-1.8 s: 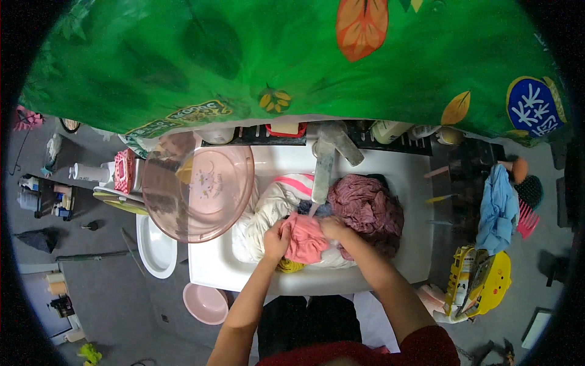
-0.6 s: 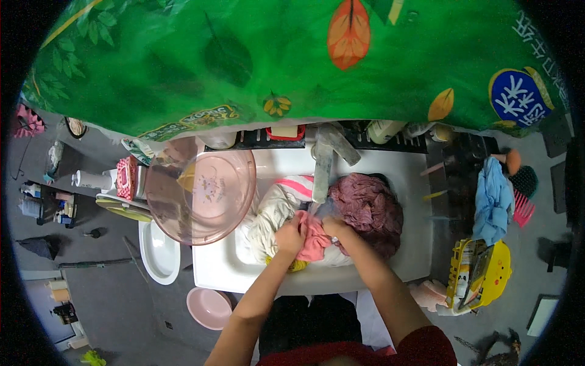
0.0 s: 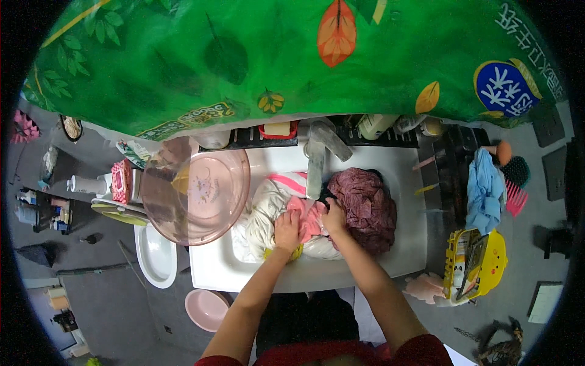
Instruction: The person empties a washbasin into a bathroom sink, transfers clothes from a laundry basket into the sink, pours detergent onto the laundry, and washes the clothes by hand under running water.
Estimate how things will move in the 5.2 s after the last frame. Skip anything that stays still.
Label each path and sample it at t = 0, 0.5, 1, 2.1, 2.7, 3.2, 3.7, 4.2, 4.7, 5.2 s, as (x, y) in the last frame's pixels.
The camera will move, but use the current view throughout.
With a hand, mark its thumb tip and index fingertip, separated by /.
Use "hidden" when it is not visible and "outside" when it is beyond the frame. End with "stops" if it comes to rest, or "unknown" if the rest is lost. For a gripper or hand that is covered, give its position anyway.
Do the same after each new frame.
pink garment: (308, 219) (294, 221) (308, 227) (310, 223) (313, 238) (310, 219) (312, 226) (314, 231) (309, 243) (323, 240)
left hand: (305, 225)/(299, 211) (314, 233)/(313, 227) (307, 233)/(303, 222) (307, 239)/(304, 240) (294, 230)/(303, 234) (301, 222)/(298, 207) (297, 228)/(297, 220) (298, 244)/(295, 242) (278, 223)/(283, 227) (287, 235)/(292, 227)
right hand: (324, 206)/(328, 200) (312, 216)/(318, 210) (322, 237)/(322, 231) (309, 229)/(300, 228) (325, 247)/(324, 237) (313, 221)/(323, 211) (324, 229)/(330, 226) (322, 239)/(324, 224) (322, 253)/(323, 240) (356, 240)/(355, 231)

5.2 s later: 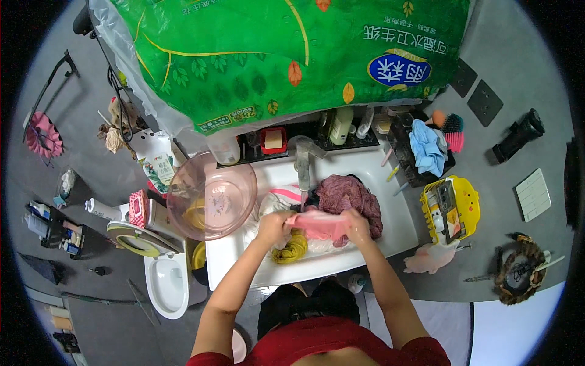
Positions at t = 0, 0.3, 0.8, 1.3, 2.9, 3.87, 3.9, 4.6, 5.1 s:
pink garment: (319, 224) (325, 191) (323, 210) (314, 233) (312, 230) (317, 238) (316, 236) stops
left hand: (289, 222)/(292, 216) (295, 183)/(299, 171) (296, 206)/(297, 194) (305, 238)/(303, 223) (328, 227)/(328, 234) (307, 217)/(310, 213) (305, 218)/(308, 212) (315, 215)/(313, 217) (306, 215)/(294, 210)
right hand: (346, 223)/(344, 215) (371, 185)/(374, 176) (351, 198)/(349, 183) (309, 243)/(311, 231) (320, 211)/(312, 219) (305, 230)/(303, 222) (305, 228)/(304, 223) (309, 217)/(307, 218) (322, 220)/(323, 219)

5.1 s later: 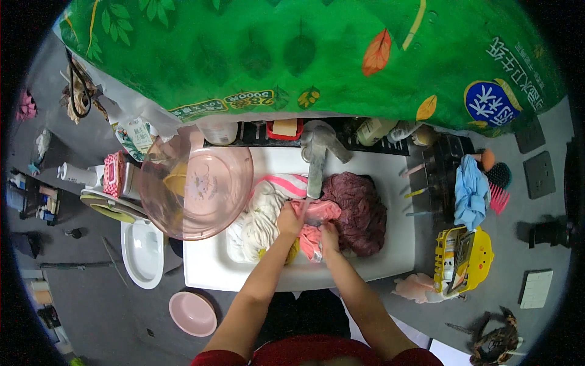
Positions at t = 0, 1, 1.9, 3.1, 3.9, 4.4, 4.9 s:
pink garment: (313, 226) (304, 234) (305, 242) (207, 181) stops
mustard yellow garment: (288, 252) (288, 252) (288, 252) (285, 246) (338, 232) (311, 225) (314, 222)
white garment: (258, 224) (258, 224) (258, 224) (258, 224) (273, 215) (255, 225) (265, 226)
left hand: (306, 211)/(294, 203) (296, 215)/(297, 211) (306, 227)/(309, 225) (209, 213)/(203, 200) (285, 237)/(286, 223) (298, 234)/(298, 217) (291, 254)/(294, 239)
right hand: (323, 221)/(324, 218) (318, 219)/(302, 217) (312, 231)/(316, 229) (300, 234)/(304, 224) (363, 234)/(366, 229) (317, 234)/(321, 226) (324, 244)/(323, 232)

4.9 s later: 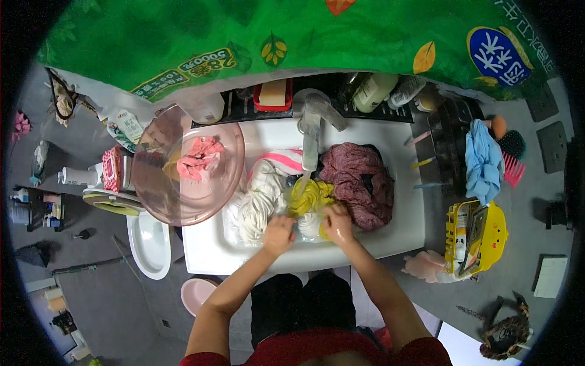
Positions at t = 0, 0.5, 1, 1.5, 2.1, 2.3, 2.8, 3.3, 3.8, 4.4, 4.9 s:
white garment: (261, 207) (269, 207) (268, 203) (268, 203) (264, 209) (258, 207) (268, 205) (271, 212) (279, 215) (279, 214) (268, 217)
left hand: (291, 235)/(292, 219) (313, 233)/(306, 222) (293, 222)/(289, 210) (242, 211)/(233, 212) (261, 240)/(249, 237) (264, 233)/(246, 216) (252, 214)/(240, 215) (261, 241)/(251, 229) (303, 242)/(309, 231) (303, 236)/(306, 221) (282, 220)/(283, 209)
right hand: (324, 221)/(323, 208) (342, 217)/(349, 208) (333, 218)/(339, 205) (271, 230)/(270, 215) (289, 225)/(287, 216) (286, 223)/(288, 212) (286, 220)/(290, 210) (318, 209)/(319, 203) (315, 208)/(312, 201) (329, 217)/(332, 205) (303, 226)/(304, 222)

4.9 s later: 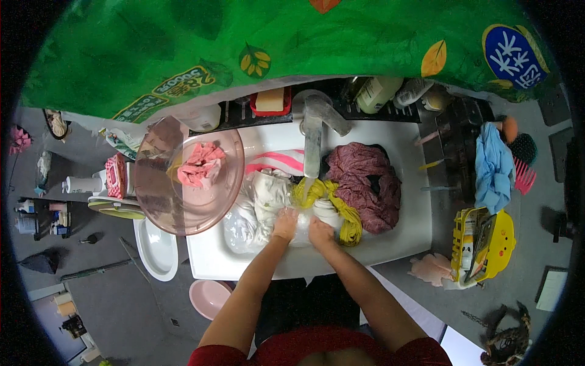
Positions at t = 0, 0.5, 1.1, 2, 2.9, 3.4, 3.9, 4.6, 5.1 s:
white garment: (284, 215) (309, 213) (300, 213) (300, 208) (307, 213) (321, 211) (306, 214) (303, 213) (294, 209)
left hand: (298, 219)/(300, 208) (303, 201)/(302, 200) (305, 216)/(303, 200) (310, 208)/(308, 190) (315, 201)/(317, 196) (316, 216)/(309, 210) (299, 228)/(294, 229) (277, 217)/(278, 208) (306, 201)/(303, 196)
right hand: (320, 226)/(320, 222) (334, 197)/(333, 201) (331, 210)/(333, 209) (319, 211)/(322, 198) (328, 212)/(331, 204) (369, 211)/(374, 204) (335, 217)/(344, 218) (335, 182)/(334, 176) (334, 194)/(335, 190)

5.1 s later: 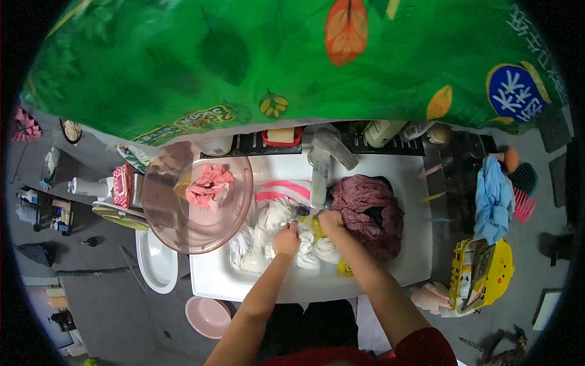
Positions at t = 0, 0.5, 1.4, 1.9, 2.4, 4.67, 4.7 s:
mustard yellow garment: (319, 229) (319, 229) (319, 229) (319, 229) (319, 229) (339, 264) (337, 260)
left hand: (298, 231)/(295, 226) (293, 235)/(291, 224) (291, 242)/(288, 233) (287, 249)/(286, 242) (323, 223)/(324, 215) (296, 244)/(290, 238) (296, 244)/(291, 236)
right hand: (326, 223)/(327, 219) (324, 229)/(326, 225) (319, 232)/(321, 230) (325, 239)/(328, 232) (318, 236)/(317, 229) (324, 240)/(327, 232) (326, 237)/(329, 229)

